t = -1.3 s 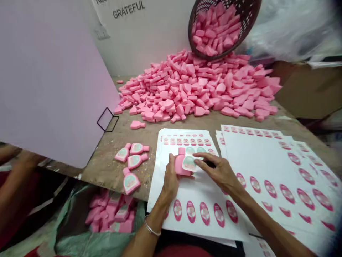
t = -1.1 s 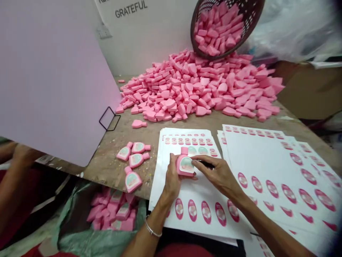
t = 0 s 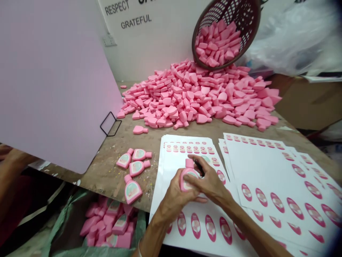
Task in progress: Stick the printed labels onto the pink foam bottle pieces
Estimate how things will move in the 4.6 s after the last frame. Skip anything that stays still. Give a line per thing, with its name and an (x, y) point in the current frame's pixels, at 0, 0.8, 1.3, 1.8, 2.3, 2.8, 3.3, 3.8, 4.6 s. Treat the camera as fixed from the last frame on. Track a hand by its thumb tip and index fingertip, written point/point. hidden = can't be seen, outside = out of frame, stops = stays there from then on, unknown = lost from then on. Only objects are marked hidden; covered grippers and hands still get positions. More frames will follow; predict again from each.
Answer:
pink foam bottle: (189, 178) (147, 168) (147, 168) (147, 168) (147, 168) (147, 168) (147, 168) (147, 168) (141, 169)
pink foam bottle: (203, 119) (183, 155) (206, 173) (208, 173) (208, 173) (205, 175) (201, 177) (201, 177) (123, 196)
pink foam bottle: (132, 191) (132, 191) (132, 191) (132, 191) (132, 191) (132, 191) (132, 191) (132, 191) (122, 185)
thin black hand tool: (198, 168) (200, 148) (222, 166) (222, 168) (220, 170) (229, 176) (224, 180) (224, 164) hidden
pale green printed label: (189, 181) (147, 168) (147, 168) (147, 168) (147, 168) (147, 168) (147, 168) (147, 168) hidden
pale green printed label: hidden (209, 172) (209, 172) (209, 172) (209, 171) (205, 174) (199, 177) (199, 177) hidden
left hand: (203, 191)/(197, 172) (164, 153)/(176, 159) (210, 168)/(205, 171) (213, 168)/(209, 170) (211, 167)/(209, 169) (193, 161)/(207, 168) (189, 162)/(207, 169) (210, 181)/(207, 174) (131, 193)/(133, 186)
right hand: (185, 176)/(189, 156) (191, 153)/(188, 146) (219, 166)/(219, 167) (218, 168)/(217, 170) (214, 170)/(218, 171) (216, 171)/(211, 167) (210, 176)/(205, 172) (214, 169)/(215, 160) (148, 175)/(135, 151)

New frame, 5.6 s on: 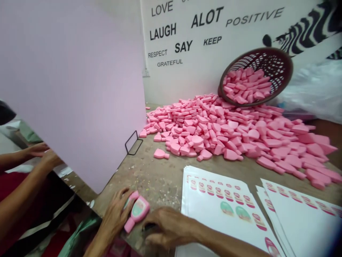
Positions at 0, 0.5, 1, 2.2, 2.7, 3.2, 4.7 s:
pink foam bottle: (205, 155) (205, 155) (205, 155) (195, 254) (218, 213) (226, 208) (226, 211)
thin black hand tool: (150, 227) (190, 137) (176, 149) (211, 236) (268, 214) (263, 216) (289, 240)
pale green printed label: (243, 213) (243, 213) (243, 213) (243, 213) (243, 213) (243, 213) (248, 226)
right hand: (149, 250)/(143, 237) (187, 138)/(188, 137) (170, 150)/(171, 150) (210, 256)/(203, 252) (264, 213)/(261, 212) (257, 211)/(258, 215) (269, 229)/(255, 217)

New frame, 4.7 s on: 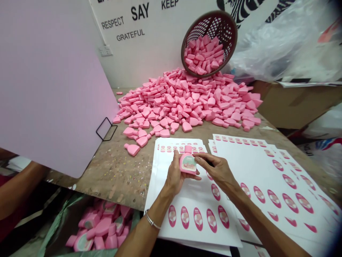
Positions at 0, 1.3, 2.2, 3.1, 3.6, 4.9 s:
thin black hand tool: (206, 161) (208, 162) (232, 155) (206, 164) (204, 164) (208, 163)
pale green printed label: (189, 163) (189, 162) (207, 152) (187, 165) (186, 166) (188, 168)
right hand: (195, 159)/(193, 156) (196, 158)/(192, 156) (211, 152)/(210, 151) (191, 163)/(190, 157) (190, 161)/(189, 156) (198, 163)/(195, 161)

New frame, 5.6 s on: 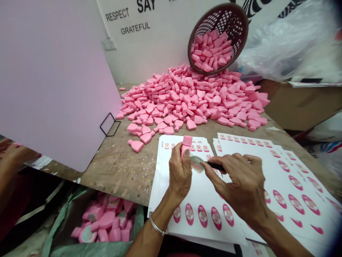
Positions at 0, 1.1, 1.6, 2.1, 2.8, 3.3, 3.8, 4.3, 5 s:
pink foam bottle: (186, 150) (173, 161) (185, 167) (185, 169) (185, 167) (183, 166) (179, 165) (182, 171) (146, 171)
thin black hand tool: (215, 166) (215, 161) (208, 164) (209, 163) (205, 164) (200, 164) (197, 163) (205, 150) (188, 153)
pale green printed label: (197, 164) (197, 163) (189, 165) (189, 164) (185, 165) (183, 166) (180, 167) (180, 171) (145, 173)
left hand: (186, 149)/(187, 144) (180, 158)/(181, 158) (172, 153)/(195, 161) (173, 154)/(196, 164) (173, 154)/(195, 163) (171, 152)/(195, 163) (186, 166)/(188, 158) (182, 171)/(189, 164) (141, 168)/(148, 175)
right hand: (202, 162)/(209, 165) (206, 160)/(205, 158) (196, 162)/(193, 160) (196, 161)/(193, 160) (193, 161)/(191, 159) (190, 162)/(190, 159) (188, 163)/(188, 159) (198, 154)/(205, 143) (178, 155)/(178, 149)

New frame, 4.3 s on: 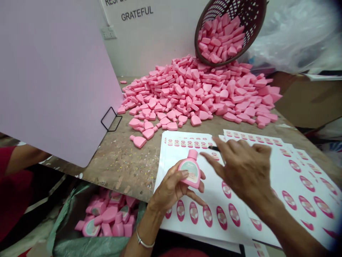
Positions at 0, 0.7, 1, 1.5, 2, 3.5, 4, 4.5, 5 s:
pink foam bottle: (190, 171) (150, 169) (134, 168) stops
pink foam bottle: (138, 141) (138, 141) (138, 141) (149, 135) (187, 152) (190, 155) (190, 154) (191, 156) (140, 155)
thin black hand tool: (215, 148) (194, 151) (192, 153) (216, 149) (205, 151) (212, 156) (212, 155) (202, 146) (201, 121)
pale green printed label: (190, 172) (149, 171) (143, 170) (134, 168) stops
pale green printed label: hidden hidden hidden (196, 153) (196, 153) (191, 156) (192, 155) (191, 158) (169, 154)
left hand: (190, 171)/(197, 163) (145, 165)/(152, 172) (132, 146)/(130, 152) (156, 137)/(151, 133) (195, 151)/(190, 148) (179, 145)/(197, 148) (198, 154)/(195, 146) (188, 149)/(197, 146) (143, 149)/(139, 148)
right hand: (207, 153)/(215, 140) (183, 152)/(184, 147) (183, 155)/(183, 153) (211, 147)/(210, 150) (203, 150)/(204, 153) (199, 152)/(196, 148) (200, 152)/(198, 147) (186, 152)/(193, 136) (195, 120)/(204, 119)

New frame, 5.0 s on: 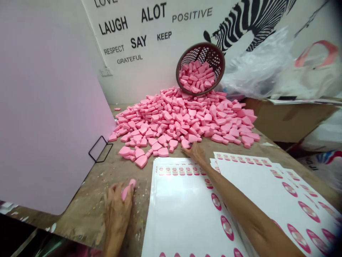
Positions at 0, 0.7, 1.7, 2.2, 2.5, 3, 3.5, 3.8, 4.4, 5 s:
pink foam bottle: (128, 191) (131, 185) stops
pink foam bottle: (185, 143) (179, 206) (178, 207) (188, 238) (189, 238) (189, 237) (187, 234) (187, 235) (185, 233) (173, 233)
thin black hand tool: (190, 145) (229, 212) hidden (213, 227) (216, 233) (215, 229) (222, 235) (214, 238) (211, 234) (207, 188)
white printed label sheet: (187, 218) (192, 224) hidden (273, 208) stops
pale green printed label: (156, 189) (134, 186) stops
pale green printed label: hidden hidden (202, 229) (202, 229) (202, 229) (201, 229) (197, 231) (190, 234) (189, 233) (176, 237)
left hand: (130, 185)/(126, 184) (179, 198)/(182, 201) (181, 200)/(180, 200) (191, 227)/(192, 225) (192, 229)/(192, 226) (192, 228)/(193, 226) (175, 218)/(188, 219) (173, 217)/(191, 219) (191, 235)/(192, 218) (171, 223)/(176, 221)
right hand: (184, 145)/(192, 143) (217, 215)/(226, 205) unknown

